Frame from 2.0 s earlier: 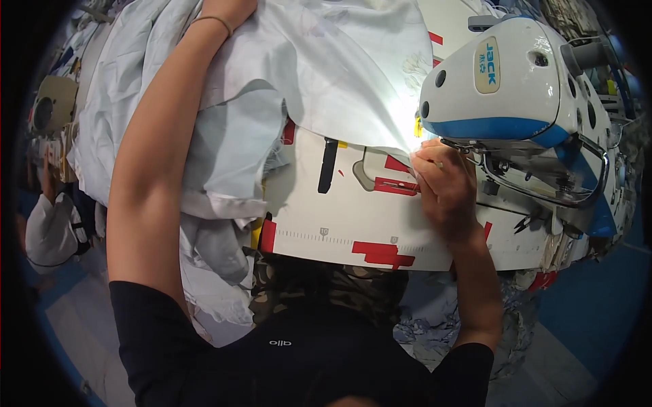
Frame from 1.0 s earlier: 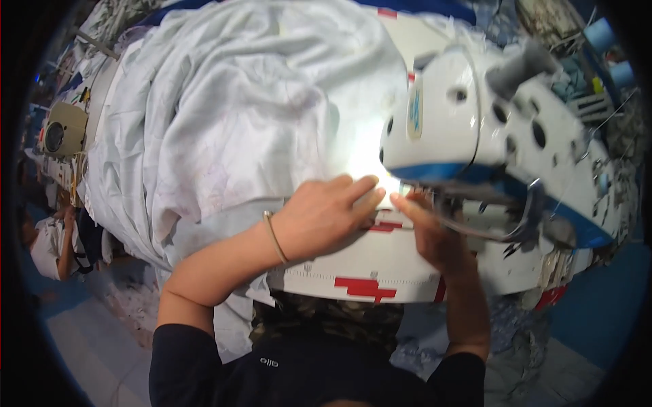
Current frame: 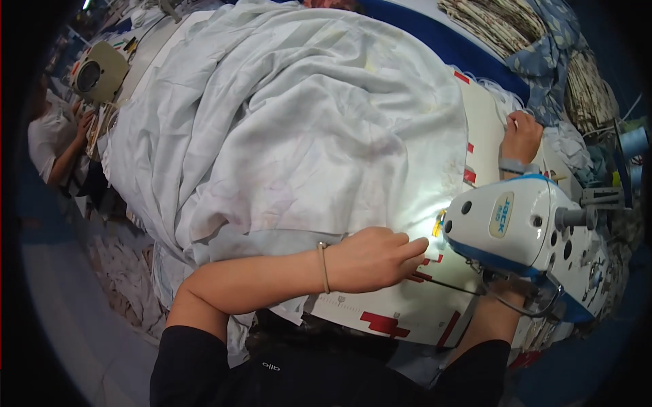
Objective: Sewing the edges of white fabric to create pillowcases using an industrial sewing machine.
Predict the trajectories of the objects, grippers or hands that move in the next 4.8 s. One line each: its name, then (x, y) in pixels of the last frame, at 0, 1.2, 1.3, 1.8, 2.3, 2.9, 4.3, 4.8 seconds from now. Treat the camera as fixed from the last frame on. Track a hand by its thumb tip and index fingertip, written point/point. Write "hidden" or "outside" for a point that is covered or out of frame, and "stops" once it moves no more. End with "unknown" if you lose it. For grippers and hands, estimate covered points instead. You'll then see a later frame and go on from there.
large white fabric with faint floral print: (295, 142) (312, 191) (312, 183) (310, 175) (313, 175) (330, 176) (313, 172) (310, 174)
narrow white fabric tie strip: hidden hidden (418, 201) (406, 177) (408, 187) stops
left hand: (401, 273)/(418, 255) (409, 231)/(433, 229) (412, 274)/(433, 262) (402, 268)/(423, 241) (400, 268)/(428, 242) (399, 270)/(432, 241) (401, 277)/(429, 239) (404, 273)/(432, 235)
right hand: (508, 118)/(513, 111) (452, 243)/(456, 224) (449, 245)/(448, 226) (452, 264)/(456, 238) (475, 245)/(477, 230) (482, 235)/(496, 230) (501, 238)/(514, 220) (505, 243)/(516, 232)

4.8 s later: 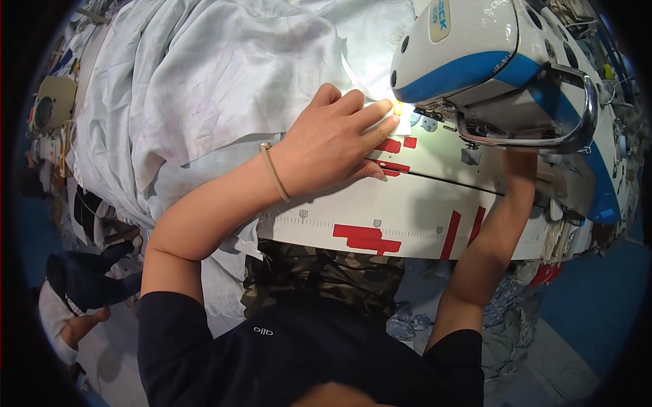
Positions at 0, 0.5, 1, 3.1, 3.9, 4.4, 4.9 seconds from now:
large white fabric with faint floral print: (229, 86) (220, 89) (226, 85) (239, 199) (257, 238) (268, 229) (282, 188)
narrow white fabric tie strip: (352, 74) (348, 74) (350, 75) (360, 156) stops
left hand: (374, 175)/(393, 122) (374, 180)/(393, 125) (372, 176)/(393, 123) (178, 175)/(173, 162) (340, 296)/(364, 290) (301, 242)/(311, 230) (214, 159)/(208, 161)
right hand: (494, 136)/(504, 123) (445, 128)/(466, 105) (467, 135)/(481, 108) (349, 254)/(352, 231) (343, 307)/(340, 295) (364, 280)/(358, 282) (366, 291)/(359, 289)

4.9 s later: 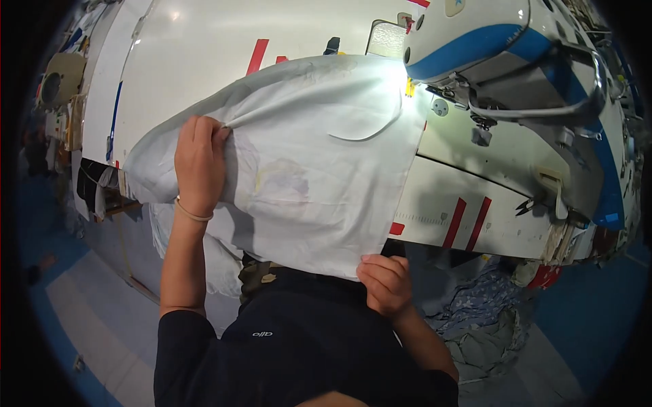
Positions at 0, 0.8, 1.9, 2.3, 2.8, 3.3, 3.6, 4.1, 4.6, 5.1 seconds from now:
large white fabric with faint floral print: (290, 163) (288, 127) (213, 214) (253, 174) (261, 166) (256, 193) (260, 214) (255, 216) (277, 135) (278, 137)
left hand: (223, 131)/(216, 131) (256, 33)/(244, 35) (114, 72)/(117, 67) (146, 49)/(147, 41) (208, 51)/(196, 26) (186, 51)/(181, 30) (297, 214)/(322, 208) (329, 309)/(341, 307) (249, 120)/(247, 117) (265, 49)/(263, 46)
right hand: (366, 275)/(360, 272) (405, 191)/(397, 187) (298, 304)/(292, 242) (362, 300)/(370, 282) (345, 256)/(342, 239) (331, 299)/(328, 283) (346, 299)/(338, 286) (359, 287)/(353, 286) (359, 283)/(355, 282) (375, 249)/(365, 244)

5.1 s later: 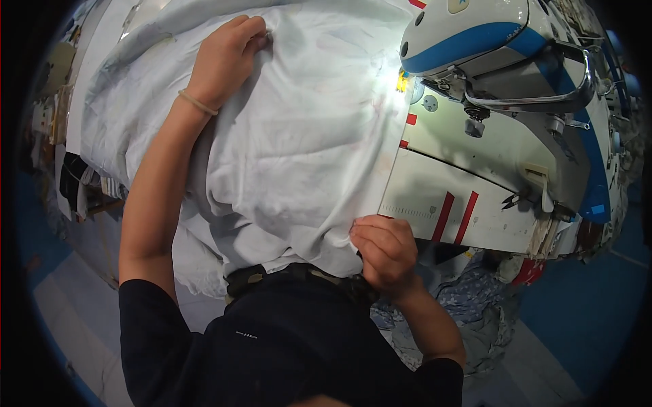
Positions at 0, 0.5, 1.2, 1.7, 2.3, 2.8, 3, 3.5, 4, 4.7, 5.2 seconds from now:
large white fabric with faint floral print: (270, 127) (225, 219) (230, 171) (264, 109) (253, 124) (228, 175) (210, 203) (249, 142) (234, 208) (239, 174) (262, 124)
left hand: (260, 39)/(259, 36) (374, 333)/(391, 320) (208, 287)/(226, 277) (195, 93)/(191, 89) (207, 15)/(204, 8) (143, 116)/(138, 118) (108, 13)/(106, 16) (122, 38)/(127, 28) (181, 97)/(188, 76) (294, 249)/(305, 240) (255, 92)/(255, 91)
right hand: (365, 243)/(356, 238) (379, 164)/(371, 157) (376, 216)/(372, 215) (379, 219)/(370, 210) (401, 140)/(395, 133) (258, 252)/(253, 225) (241, 322)/(230, 268) (386, 259)/(393, 240) (309, 301)/(303, 289) (340, 281)/(336, 283) (351, 278)/(346, 278)

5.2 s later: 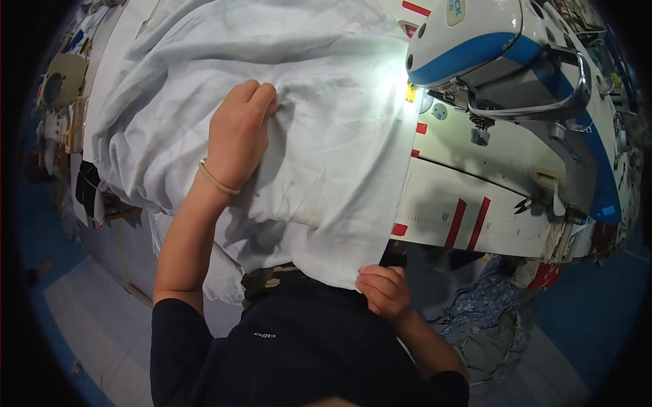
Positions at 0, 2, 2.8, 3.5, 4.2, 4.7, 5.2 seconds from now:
large white fabric with faint floral print: (275, 137) (234, 182) (243, 185) (246, 202) (259, 383) (258, 191) (261, 132)
left hand: (268, 106)/(267, 105) (137, 17)/(137, 12) (187, 131)/(174, 101) (330, 289)/(351, 287) (352, 350)/(370, 367) (190, 257)/(189, 237) (196, 149)/(192, 145)
right hand: (364, 284)/(359, 285) (303, 345)/(301, 297) (335, 277)/(330, 253) (334, 318)/(330, 314) outside (357, 294)/(345, 298) (351, 288)/(349, 288)

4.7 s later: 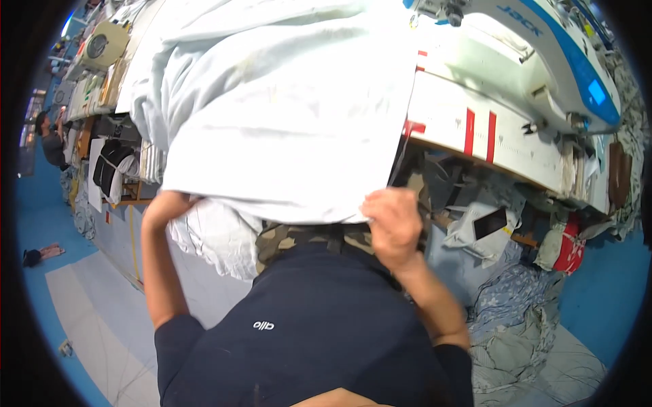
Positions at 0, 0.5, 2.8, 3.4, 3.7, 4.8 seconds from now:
large white fabric with faint floral print: (280, 112) (284, 71) (244, 148) (190, 109) (181, 104) (288, 101)
left hand: (203, 202)/(204, 184) (226, 86)/(223, 82) outside (286, 169)/(295, 151) (88, 209)/(87, 203) (258, 63)/(246, 51)
right hand: (379, 211)/(367, 208) (372, 218)/(369, 214) (328, 289)/(341, 236) unknown

